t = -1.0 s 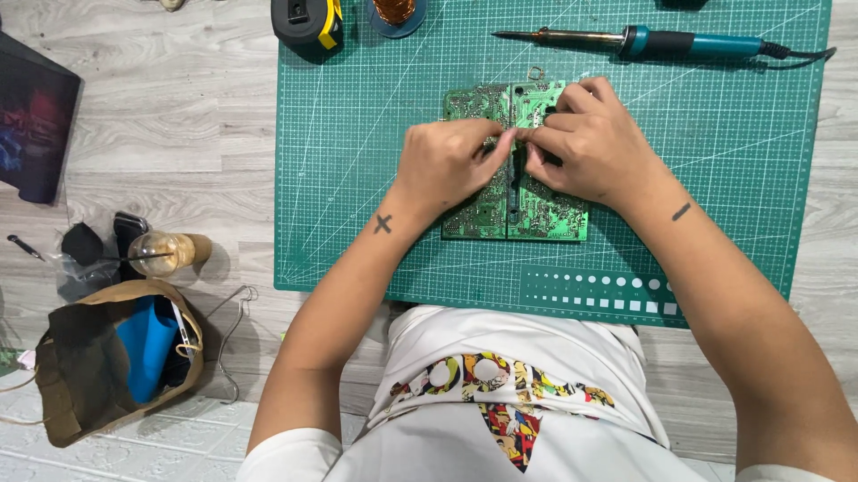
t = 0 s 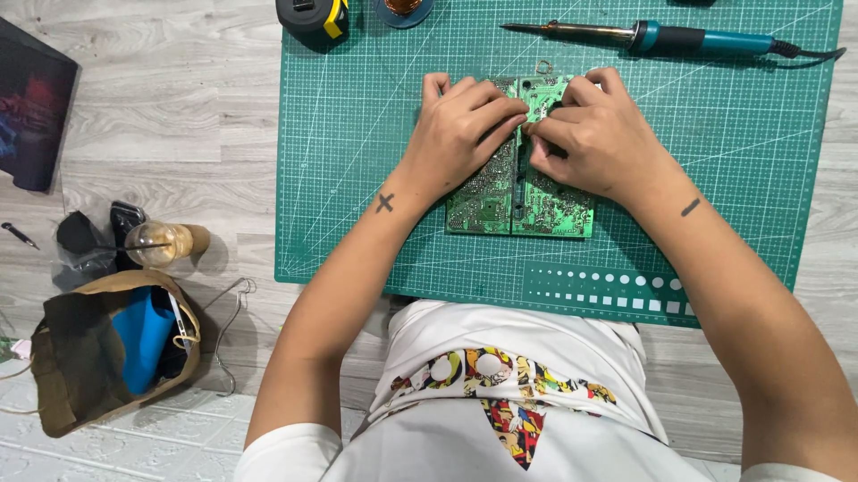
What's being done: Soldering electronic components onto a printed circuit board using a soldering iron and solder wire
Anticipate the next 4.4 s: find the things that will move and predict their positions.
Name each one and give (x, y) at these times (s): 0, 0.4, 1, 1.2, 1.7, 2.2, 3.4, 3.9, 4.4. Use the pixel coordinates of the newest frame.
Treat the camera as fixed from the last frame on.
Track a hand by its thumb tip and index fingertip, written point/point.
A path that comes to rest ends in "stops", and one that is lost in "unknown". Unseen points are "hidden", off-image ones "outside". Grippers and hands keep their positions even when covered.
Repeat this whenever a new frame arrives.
tiny piece of solder wire: (526, 119) (524, 116) (522, 104) (515, 88) (499, 28) (498, 37) stops
left hand: (522, 115)/(521, 112) (522, 115)/(519, 114) (518, 108)/(515, 104) (511, 91)/(507, 87) (495, 33)/(492, 33) (495, 41)/(489, 41) (497, 35)/(484, 42) (496, 38)/(491, 37) (490, 43)/(487, 43)
right hand: (535, 130)/(548, 136) (533, 128)/(532, 129) (587, 71)/(611, 80) (572, 85)/(592, 75) (572, 97)/(574, 79) (539, 106)/(555, 93) (510, 118)/(525, 83) (503, 124)/(522, 82) (503, 132)/(525, 87)

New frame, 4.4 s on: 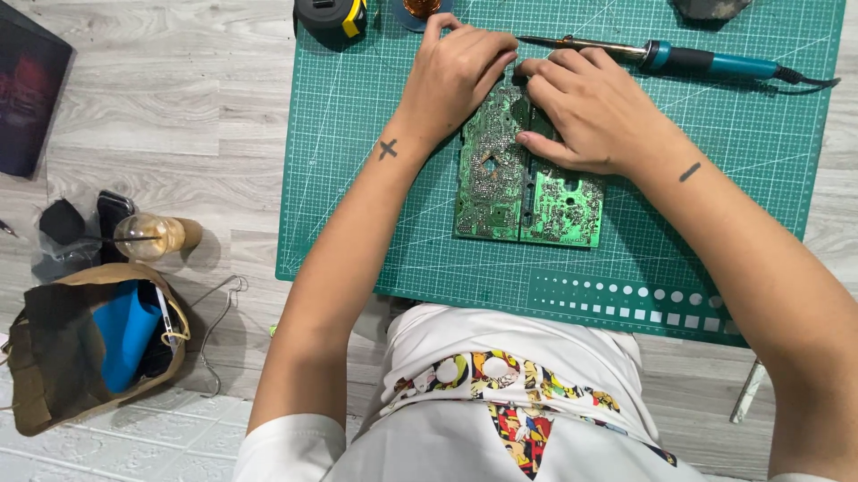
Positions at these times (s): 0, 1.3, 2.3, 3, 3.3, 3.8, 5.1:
right hand: (519, 140)/(542, 96) (528, 126)/(550, 96) (515, 138)/(539, 86) (514, 144)/(537, 89) (514, 148)/(538, 92) (512, 151)/(537, 93) (663, 58)/(678, 48)

